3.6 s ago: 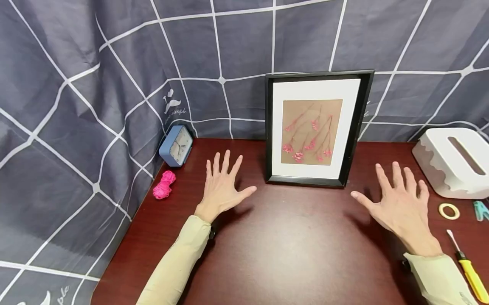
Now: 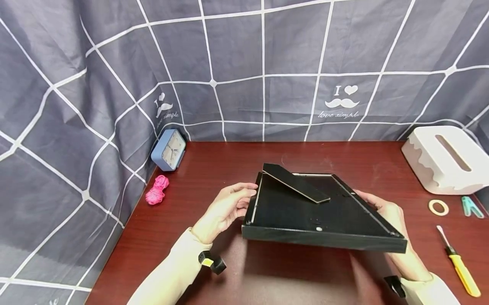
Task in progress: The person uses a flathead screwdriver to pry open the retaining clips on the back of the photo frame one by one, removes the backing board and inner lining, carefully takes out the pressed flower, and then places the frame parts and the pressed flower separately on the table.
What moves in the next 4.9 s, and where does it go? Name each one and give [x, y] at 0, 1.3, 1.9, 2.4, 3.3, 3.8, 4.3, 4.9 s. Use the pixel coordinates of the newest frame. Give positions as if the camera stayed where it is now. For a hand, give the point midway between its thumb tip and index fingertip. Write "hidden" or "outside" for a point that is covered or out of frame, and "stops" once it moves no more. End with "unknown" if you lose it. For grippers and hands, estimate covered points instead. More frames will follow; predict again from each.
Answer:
black photo frame: [309, 204] [300, 213] stops
yellow-handled flathead screwdriver: [455, 259] [455, 259] [455, 259] [455, 259] [455, 259] [451, 252] [448, 246] [373, 217]
left hand: [259, 189] [260, 211] [259, 213] [258, 221] [258, 228] stops
right hand: [356, 202] [343, 216] [343, 217] [361, 216] unknown

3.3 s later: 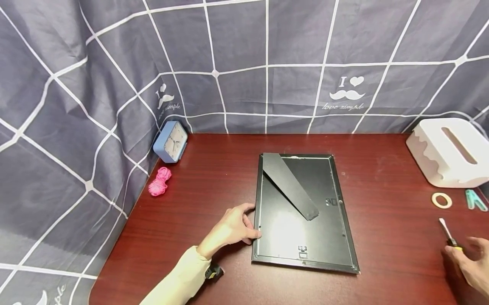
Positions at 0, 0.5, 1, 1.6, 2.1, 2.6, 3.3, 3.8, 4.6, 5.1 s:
yellow-handled flathead screwdriver: [457, 250] [453, 245] [450, 240] [376, 211] [311, 218] [290, 226] [286, 227] stops

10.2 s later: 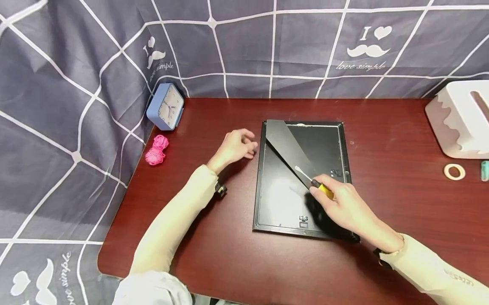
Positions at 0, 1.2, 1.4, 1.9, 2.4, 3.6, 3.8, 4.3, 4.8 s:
black photo frame: [304, 174] [309, 181] [310, 183] [322, 186] [330, 188] [334, 193] stops
yellow-handled flathead screwdriver: [321, 187] [335, 175] [332, 175] [322, 177] [303, 181] [292, 187] stops
left hand: [259, 141] [261, 132] [257, 139] [252, 174] [261, 208] [270, 198] stops
right hand: [314, 189] [332, 174] [330, 175] [318, 178] [301, 184] [292, 186] stops

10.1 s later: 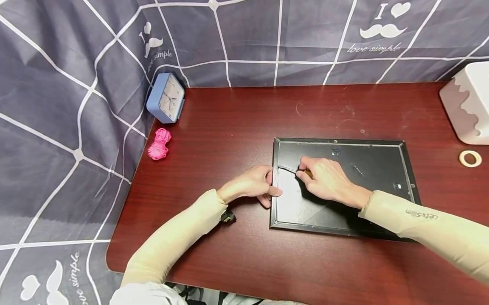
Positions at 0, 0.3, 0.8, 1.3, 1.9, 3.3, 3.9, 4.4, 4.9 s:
black photo frame: [344, 184] [344, 184] [344, 184] [344, 184] [344, 184] [335, 191] [341, 198] stops
yellow-handled flathead screwdriver: [303, 173] [304, 174] [304, 173] [305, 173] [316, 170] [352, 178] [335, 177] [318, 177] [314, 177]
left hand: [278, 191] [278, 191] [278, 191] [278, 191] [279, 166] [283, 170] [292, 199] [295, 195] [295, 166]
right hand: [304, 174] [304, 174] [303, 174] [302, 175] [313, 174] [346, 180] [331, 180] [317, 180] [314, 179]

